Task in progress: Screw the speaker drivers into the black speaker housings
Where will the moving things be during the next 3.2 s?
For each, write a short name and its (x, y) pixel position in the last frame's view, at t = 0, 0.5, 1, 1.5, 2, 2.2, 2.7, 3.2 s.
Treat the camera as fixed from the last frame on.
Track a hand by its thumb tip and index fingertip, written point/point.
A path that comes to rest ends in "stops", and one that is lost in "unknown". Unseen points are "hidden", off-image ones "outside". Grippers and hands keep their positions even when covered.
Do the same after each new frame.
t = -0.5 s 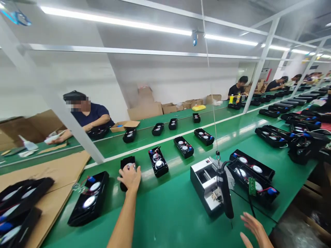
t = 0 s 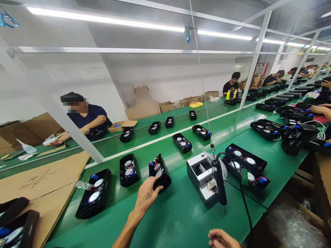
black speaker housing: (159, 173) (173, 234) outside (181, 246) outside outside (188, 239) (183, 229)
left hand: (159, 185)/(158, 178) outside outside outside outside outside outside outside

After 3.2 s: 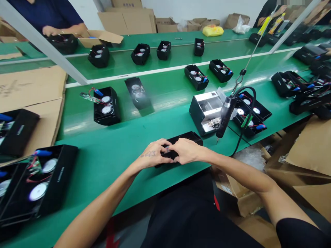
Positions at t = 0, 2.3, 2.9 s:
black electric screwdriver: (226, 118) (234, 145) (234, 143)
black speaker housing: (177, 148) (179, 155) (179, 155)
left hand: (174, 161)/(165, 161) (174, 169)/(173, 167) (174, 169)/(173, 167)
right hand: (176, 159)/(166, 152) (202, 145)/(208, 136) (202, 144)/(206, 141)

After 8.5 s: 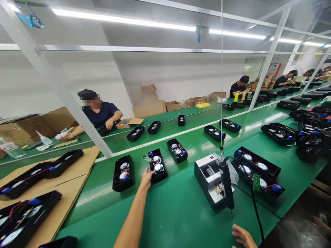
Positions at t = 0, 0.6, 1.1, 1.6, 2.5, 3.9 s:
black speaker housing: (158, 177) (170, 227) outside outside outside (192, 230)

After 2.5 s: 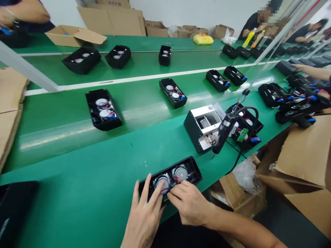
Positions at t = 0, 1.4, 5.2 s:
black electric screwdriver: (224, 133) (224, 133) (271, 132)
black speaker housing: (171, 180) (173, 167) (170, 173)
left hand: (165, 201)/(168, 192) (166, 190)/(164, 186) (171, 189)/(167, 191)
right hand: (175, 204)/(168, 199) (167, 187)/(162, 181) (238, 129)/(250, 126)

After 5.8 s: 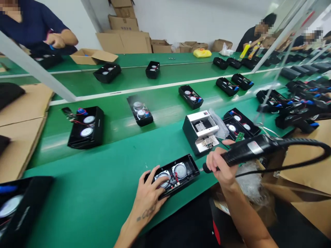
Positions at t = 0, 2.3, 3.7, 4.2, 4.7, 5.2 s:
black electric screwdriver: (241, 152) (222, 146) (219, 136) stops
black speaker housing: (172, 177) (171, 177) (189, 71) (188, 86) stops
black speaker housing: (86, 127) (86, 127) (86, 127) (86, 127) (110, 119) (149, 171)
left hand: (168, 193)/(163, 194) (166, 186)/(167, 163) (180, 78)/(177, 76) unknown

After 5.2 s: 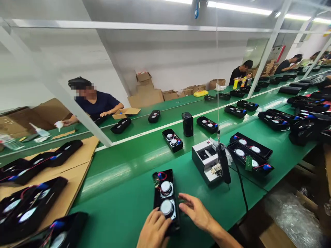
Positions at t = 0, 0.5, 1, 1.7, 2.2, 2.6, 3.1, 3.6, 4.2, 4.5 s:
black electric screwdriver: (223, 163) (223, 163) (223, 163) (223, 163) (223, 163) (223, 163) (223, 163) (225, 159) (235, 154) (225, 159)
black speaker housing: (166, 200) (186, 211) (189, 213) (193, 216) (194, 217) (190, 202) (192, 204) (191, 219) (189, 215) (190, 216)
left hand: (164, 230)/(170, 220) (162, 237)/(165, 228) (170, 219)/(171, 218) (186, 241)/(185, 230) (186, 238)/(188, 233) (185, 217)/(176, 219) (185, 222)/(181, 220) (182, 237)/(183, 238) (182, 227)/(184, 230) (184, 229)/(184, 230)
right hand: (180, 208)/(177, 197) (200, 195)/(183, 196) (182, 240)/(183, 230) (199, 234)/(195, 237) (198, 237)/(192, 236) (187, 217)/(181, 208) (187, 221)/(179, 213) (222, 165)/(229, 158) (220, 152)/(227, 150) (213, 163)/(217, 159)

